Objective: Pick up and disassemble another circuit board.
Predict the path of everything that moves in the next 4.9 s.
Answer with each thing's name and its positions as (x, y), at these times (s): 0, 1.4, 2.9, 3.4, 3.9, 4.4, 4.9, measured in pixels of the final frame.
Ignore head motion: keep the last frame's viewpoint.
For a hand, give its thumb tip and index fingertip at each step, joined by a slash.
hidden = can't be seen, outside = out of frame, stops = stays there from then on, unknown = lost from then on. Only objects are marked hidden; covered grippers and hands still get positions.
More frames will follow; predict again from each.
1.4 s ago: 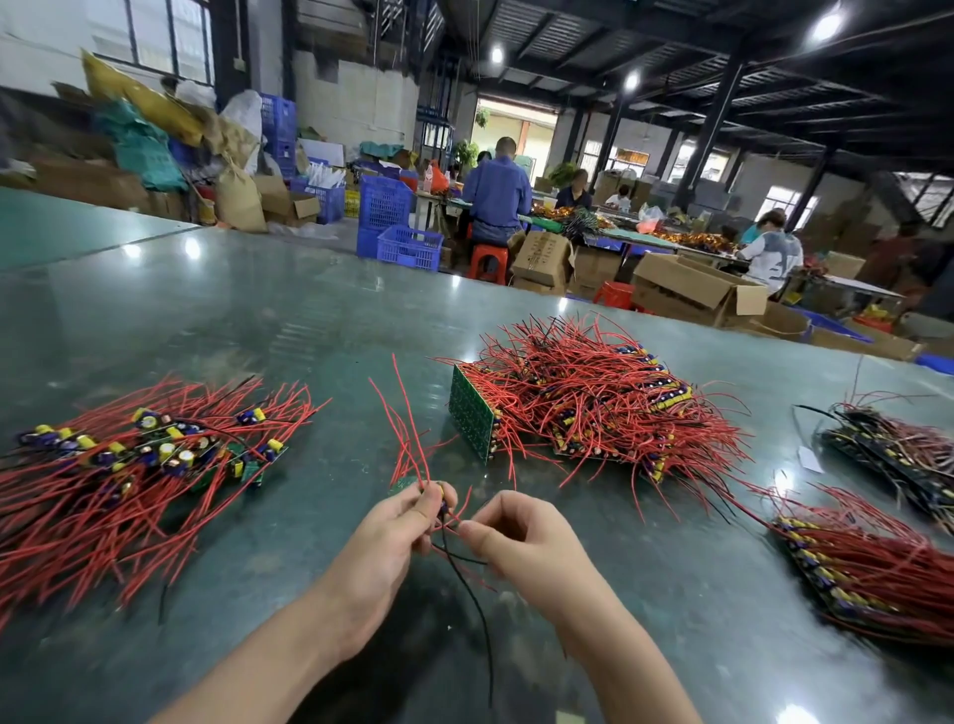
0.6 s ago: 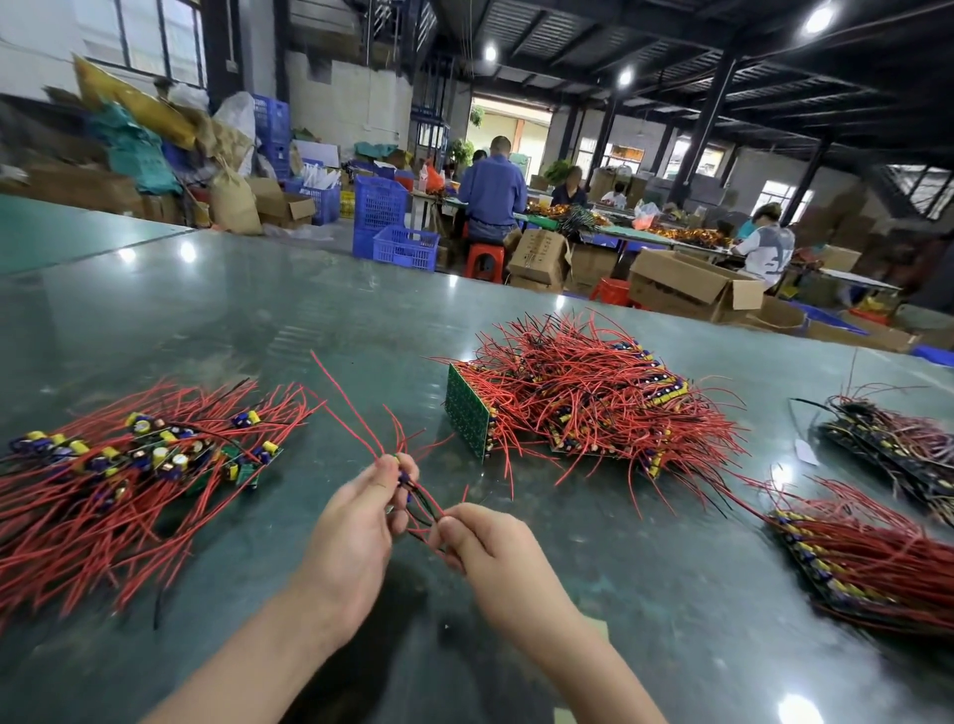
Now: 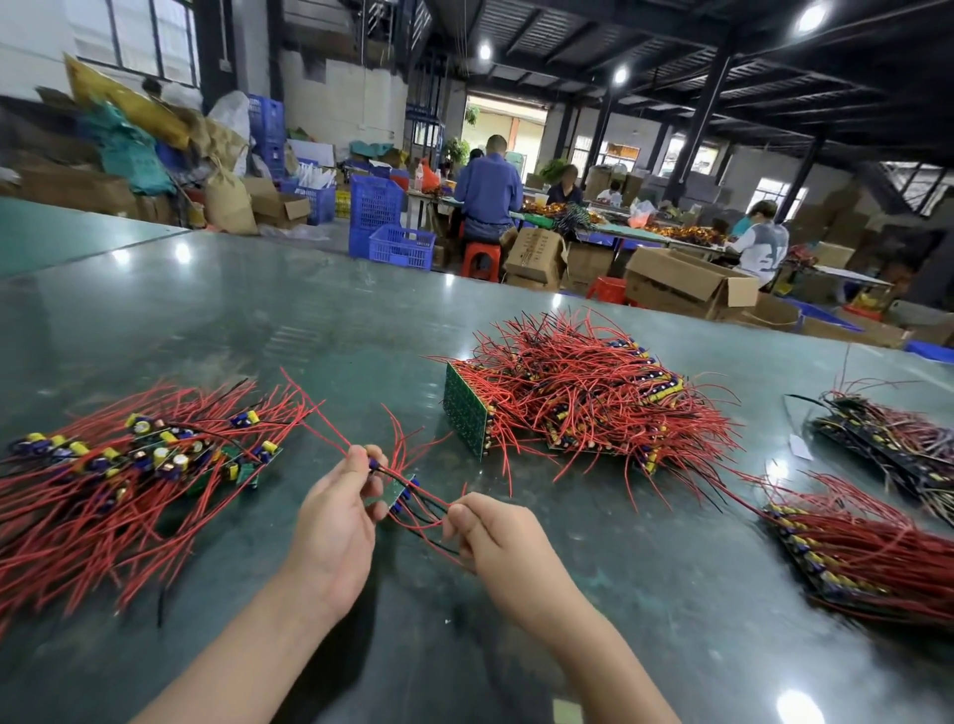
small circuit board with red and black wires: (371, 464) (400, 471) (387, 469) (317, 445) (416, 486) (443, 521) (438, 521)
left hand: (357, 443)/(376, 448) (396, 463)/(420, 458) (383, 457)/(396, 454) (309, 434)/(321, 434) (407, 485)/(421, 476) (445, 501)/(478, 518) (444, 501)/(464, 528)
right hand: (451, 503)/(450, 544) (487, 476)/(477, 506) (447, 519)/(451, 544) (456, 524)/(461, 549) (505, 470)/(488, 473) (463, 495)/(447, 492) (470, 477)/(459, 476)

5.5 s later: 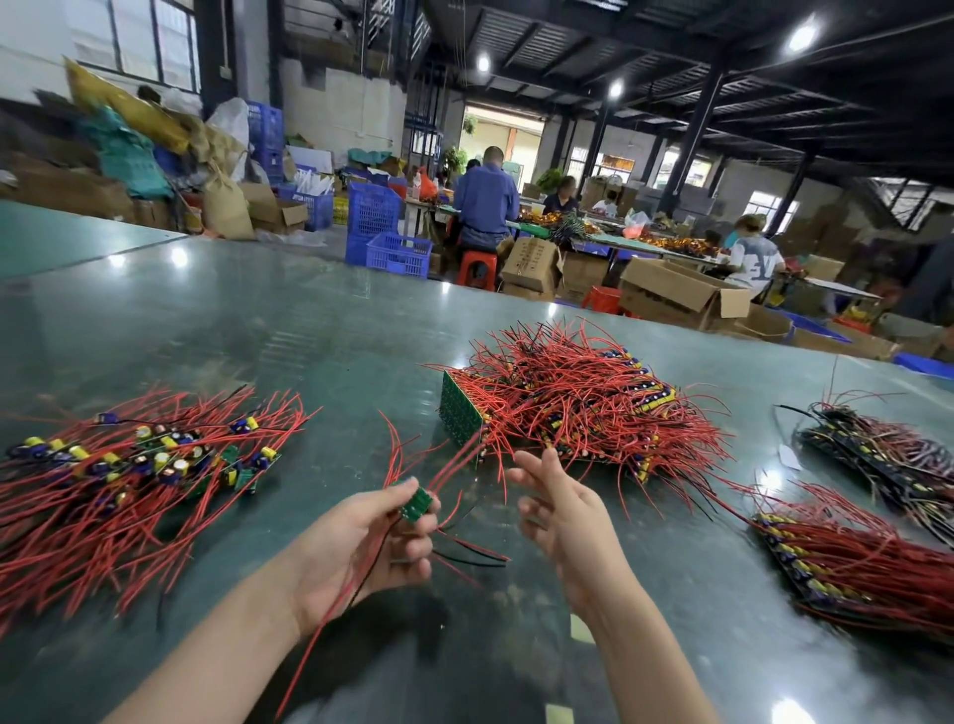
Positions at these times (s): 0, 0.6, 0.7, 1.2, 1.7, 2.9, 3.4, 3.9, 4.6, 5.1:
small circuit board with red and black wires: (400, 490) (400, 490) (400, 490) (420, 495) (482, 479) (473, 485) (550, 474) (545, 456) (465, 500) (447, 512)
small green circuit board with red and black wires: (385, 508) (385, 508) (385, 508) (397, 512) (442, 471) (422, 495) (338, 474) (368, 513) stops
small circuit board with red and black wires: (392, 499) (392, 499) (392, 499) (408, 504) (462, 475) (436, 487) (345, 465) (377, 517) stops
left hand: (427, 487)/(447, 511) (203, 452)/(189, 414) (245, 469)/(246, 432) (421, 509)/(417, 480) (477, 516)/(455, 436) (444, 489)/(434, 483) (359, 458)/(345, 442) (406, 475)/(394, 461) (455, 492)/(468, 488) (437, 494)/(460, 494)
right hand: (537, 450)/(505, 458) (510, 480)/(482, 489) (507, 486)/(480, 492) (487, 498)/(463, 498) (473, 485)/(466, 479) (470, 494)/(471, 477) (560, 482)/(550, 461) (539, 457)/(527, 432) (471, 492)/(465, 490) (460, 493)/(441, 474)

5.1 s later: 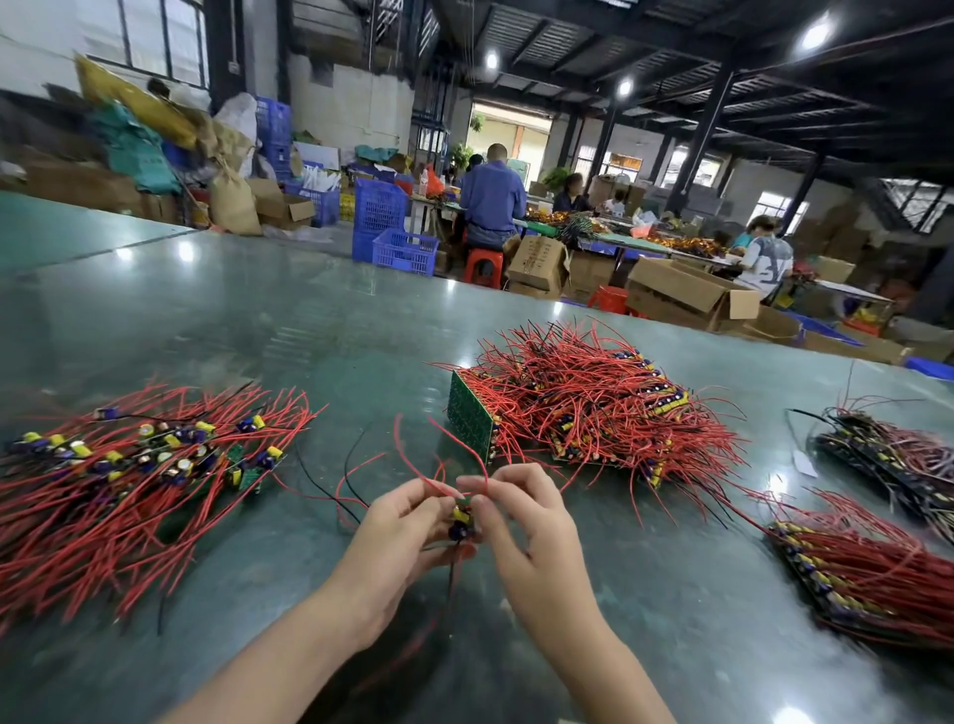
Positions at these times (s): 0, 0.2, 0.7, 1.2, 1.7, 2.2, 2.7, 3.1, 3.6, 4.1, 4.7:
small circuit board with red and black wires: (461, 521) (472, 516) (473, 542) (475, 542) (475, 564) (460, 560) (482, 565) (441, 504) (451, 509) (445, 509) (434, 494)
left hand: (447, 499)/(470, 500) (473, 520)/(494, 514) (489, 553)/(508, 535) (483, 544)/(485, 547) (491, 564)/(481, 571) (485, 546)/(487, 577) (499, 529)/(515, 557) (438, 471)/(462, 474) (451, 490)/(464, 504) (445, 485)/(456, 508) (432, 470)/(440, 492)
right hand: (472, 500)/(452, 479) (481, 491)/(461, 491) (479, 504)/(470, 501) (503, 490)/(504, 486) (538, 479)/(535, 474) (586, 458)/(573, 458) (610, 448)/(593, 446) (452, 510)/(437, 544) (447, 520)/(436, 534) (449, 526)/(440, 540) (461, 504)/(451, 513)

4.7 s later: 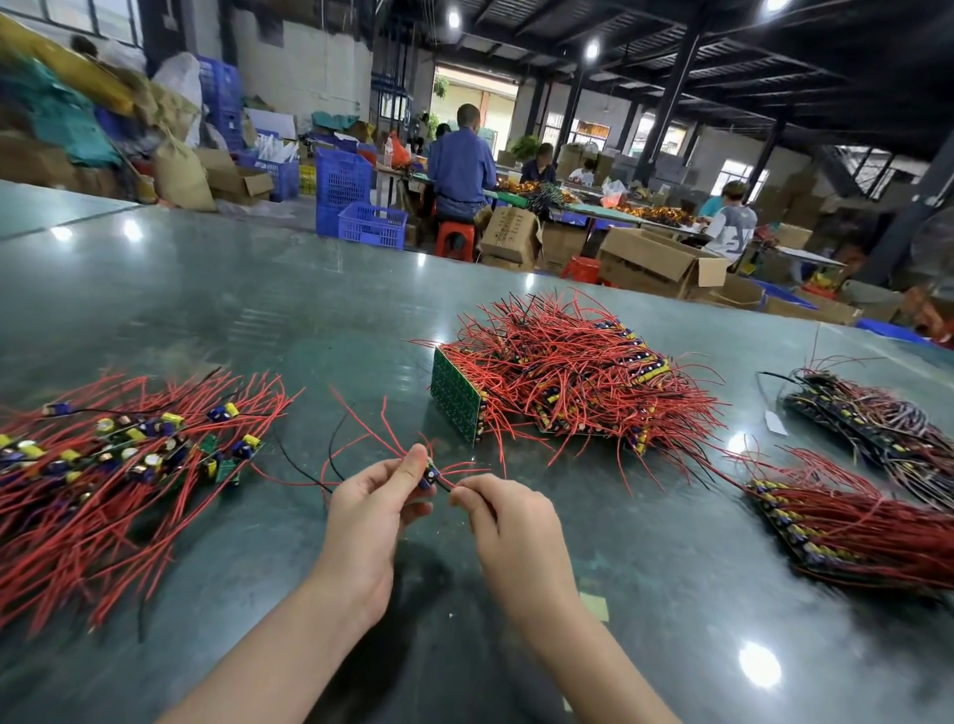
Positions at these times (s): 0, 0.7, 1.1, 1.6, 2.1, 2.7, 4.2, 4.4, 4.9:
small circuit board with red and black wires: (426, 475) (359, 452) (351, 452) (418, 500) (393, 478) (366, 458) (292, 411) (234, 420) (325, 461)
left hand: (423, 450)/(433, 472) (355, 419)/(363, 438) (372, 418)/(381, 442) (451, 473)/(442, 496) (415, 449)/(420, 472) (407, 454)/(405, 454) (292, 393)/(297, 404) (238, 409)/(231, 411) (403, 488)/(369, 479)
right hand: (455, 482)/(444, 493) (444, 496)/(447, 520) (456, 505)/(450, 553) (433, 514)/(431, 527) (431, 520)/(438, 540) (440, 517)/(423, 505) (421, 526)/(422, 554) (431, 529)/(414, 531) (428, 533)/(417, 530)

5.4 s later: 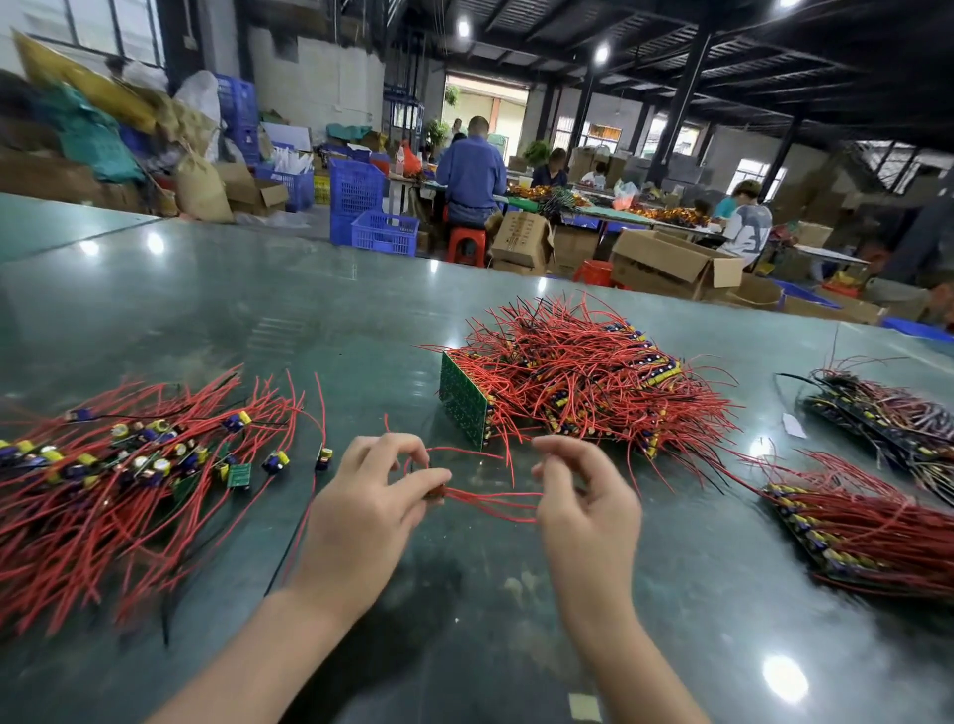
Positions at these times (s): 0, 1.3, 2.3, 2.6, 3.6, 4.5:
small green circuit board with red and black wires: (425, 487) (451, 483) (415, 479) (372, 501) (384, 489) (384, 489)
small circuit board with red and black wires: (437, 491) (472, 486) (503, 478) (492, 480) (485, 510) (448, 514)
left hand: (425, 503)/(442, 476) (461, 496)/(464, 484) (417, 474)/(425, 489) (388, 477)/(369, 475) (485, 513)/(493, 499) (471, 486)/(480, 521)
right hand: (548, 458)/(524, 447) (455, 495)/(459, 485) (499, 478)/(497, 475) (484, 485)/(484, 483) (479, 490)/(478, 486) (497, 470)/(489, 472)

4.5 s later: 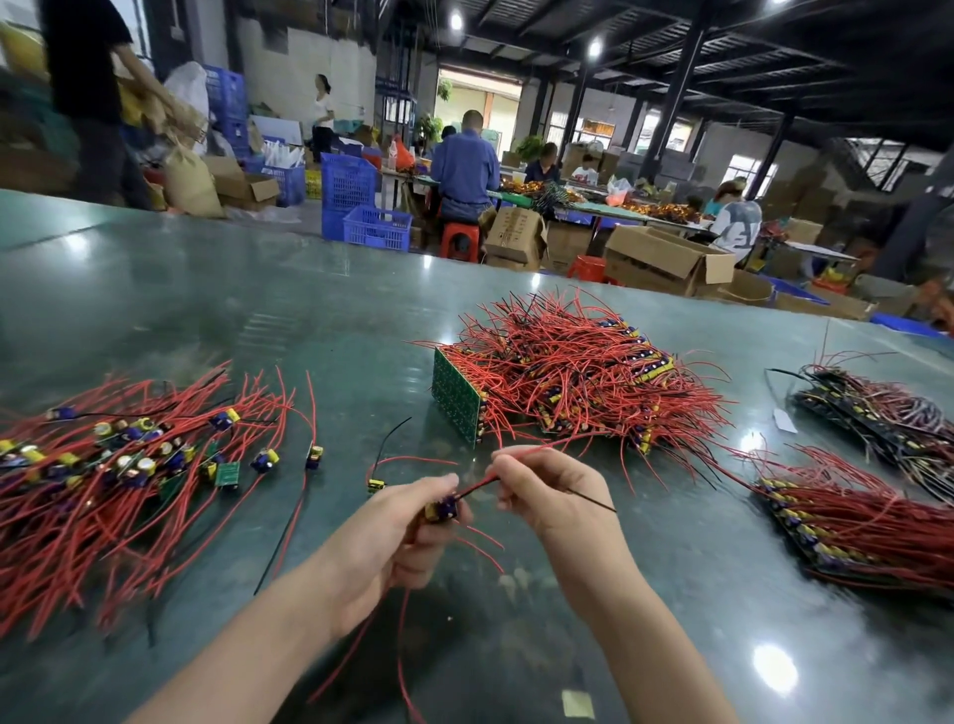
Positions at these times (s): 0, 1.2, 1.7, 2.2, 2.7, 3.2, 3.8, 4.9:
small circuit board with red and black wires: (440, 511) (396, 479) (374, 465) (410, 445) (439, 463) (444, 491) (424, 471) (362, 443)
left hand: (463, 482)/(473, 517) (426, 466)/(414, 510) (406, 445)/(401, 490) (409, 444)/(434, 439) (447, 476)/(468, 453) (448, 497)/(457, 484) (423, 467)/(429, 468) (361, 433)/(361, 432)
right hand: (490, 465)/(482, 467) (537, 456)/(533, 455) (536, 449)/(522, 446) (486, 470)/(460, 475) (448, 521)/(451, 521) (459, 497)/(455, 505) (455, 501)/(440, 518) (479, 482)/(483, 509)

